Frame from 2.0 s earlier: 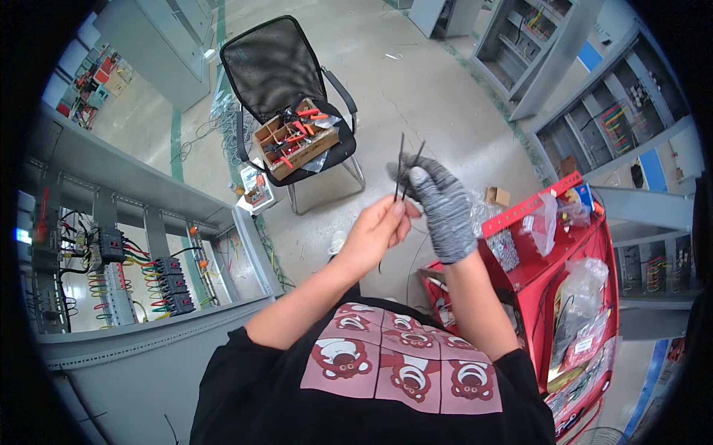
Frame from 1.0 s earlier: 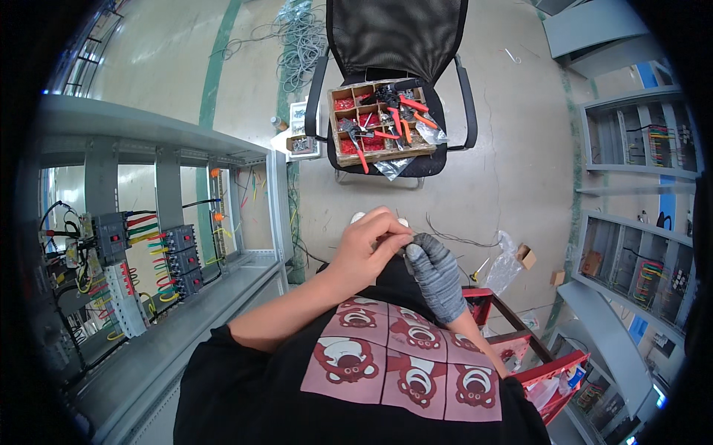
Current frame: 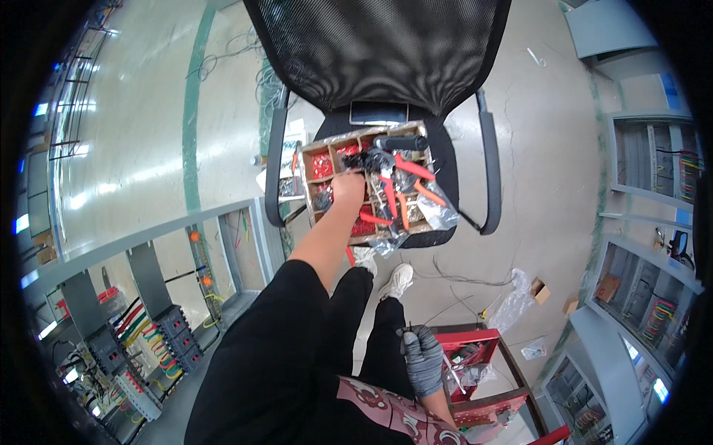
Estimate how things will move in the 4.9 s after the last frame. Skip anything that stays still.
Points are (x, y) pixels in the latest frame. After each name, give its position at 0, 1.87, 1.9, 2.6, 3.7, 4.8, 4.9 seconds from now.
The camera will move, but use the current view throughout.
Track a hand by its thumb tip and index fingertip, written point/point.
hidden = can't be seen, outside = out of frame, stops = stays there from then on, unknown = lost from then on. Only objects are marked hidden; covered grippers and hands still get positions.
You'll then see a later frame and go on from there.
pair of black wires: (409, 327) outside outside outside stops
left hand: (353, 184)/(353, 185) outside outside outside outside outside outside
right hand: (407, 333)/(401, 333) outside outside outside outside outside outside

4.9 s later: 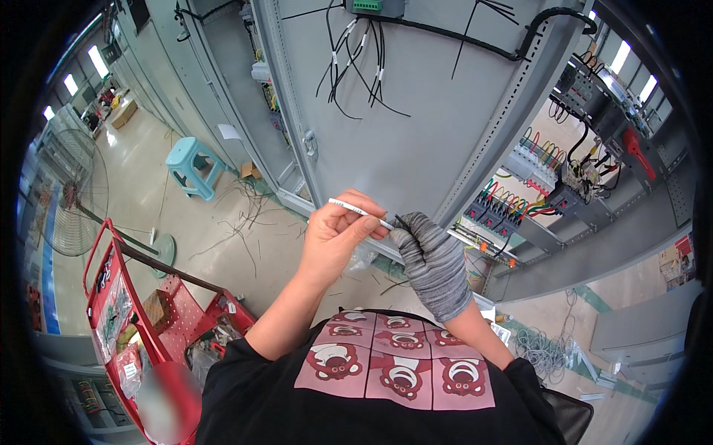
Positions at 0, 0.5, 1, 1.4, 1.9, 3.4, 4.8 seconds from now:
pair of black wires: (403, 225) (395, 227) (419, 217) (416, 221) (418, 209) (393, 243) (384, 214)
white wire marker tubing: (362, 212) (343, 190) (383, 213) (383, 216) (397, 229) (288, 176) (333, 181)
left hand: (373, 218)/(380, 210) (345, 186)/(361, 185) (393, 215)/(395, 218) (393, 213)/(395, 221) (399, 228)/(403, 226) (305, 173)/(300, 172) (342, 181)/(346, 174)
right hand: (399, 233)/(398, 223) (409, 233)/(406, 224) (429, 223)/(420, 210) (425, 225)/(416, 213) (424, 217)/(418, 202) (396, 242)/(392, 234) (402, 225)/(396, 216)

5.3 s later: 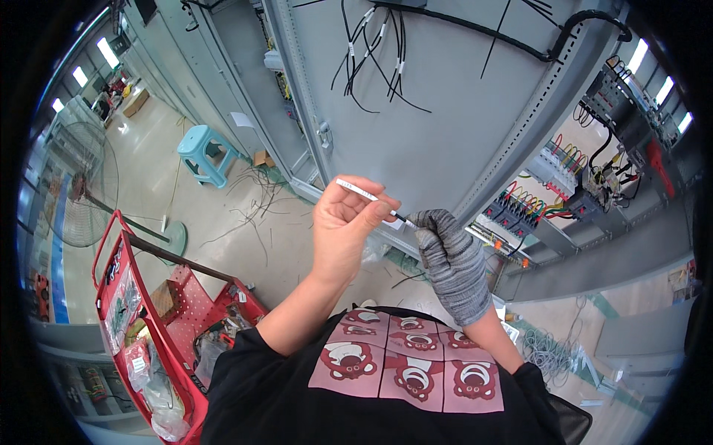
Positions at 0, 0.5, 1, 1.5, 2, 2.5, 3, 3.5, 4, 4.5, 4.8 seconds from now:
pair of black wires: (405, 220) (412, 218) (428, 213) (419, 221) (418, 210) (422, 197) (421, 221) (508, 267) (530, 284) (527, 275) (526, 270)
white wire marker tubing: (365, 195) (381, 205) (391, 209) (376, 194) (365, 174) (388, 191) (391, 213) (500, 247) (517, 268) (530, 275) (539, 280)
left hand: (383, 199)/(376, 188) (398, 207)/(396, 213) (405, 217)/(409, 212) (380, 193)/(380, 184) (385, 180)/(385, 179) (396, 191)/(400, 192) (410, 214)/(409, 215) (511, 256)/(499, 255) (526, 235)/(516, 241) (539, 287)/(540, 284) (532, 274)/(534, 269)
right hand: (420, 234)/(419, 222) (406, 227)/(399, 218) (413, 218)/(405, 215) (409, 224)/(400, 236) (420, 221)/(410, 209) (420, 220)/(419, 207) (420, 239)/(417, 219) (505, 269)/(506, 266) (527, 296)/(528, 293) (544, 299)/(543, 296) (541, 297)/(548, 286)

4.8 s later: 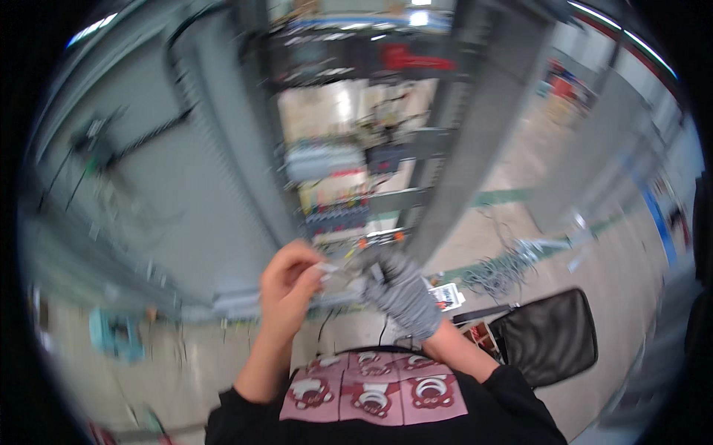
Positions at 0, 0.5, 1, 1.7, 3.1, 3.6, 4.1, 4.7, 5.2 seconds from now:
pair of black wires: (310, 271) (294, 267) (266, 268) (217, 299) (206, 311) (203, 302) (207, 301) (210, 260) (72, 175)
white wire marker tubing: (331, 269) (249, 261) (258, 266) (218, 297) (190, 298) (192, 284) (190, 270) (202, 206) (47, 129)
left hand: (318, 270)/(317, 264) (236, 257)/(234, 255) (244, 266)/(230, 254) (178, 284)/(185, 292) (131, 254)/(141, 253) (155, 255)/(161, 255) (161, 245)/(169, 242) (212, 279)/(221, 277) (85, 196)/(89, 191)
right hand: (348, 280)/(351, 264) (301, 274)/(302, 266) (271, 275)/(274, 266) (220, 305)/(225, 298) (213, 304)/(208, 300) (202, 288)/(207, 283) (195, 281)/(206, 278) (192, 218)/(204, 225) (43, 155)/(58, 151)

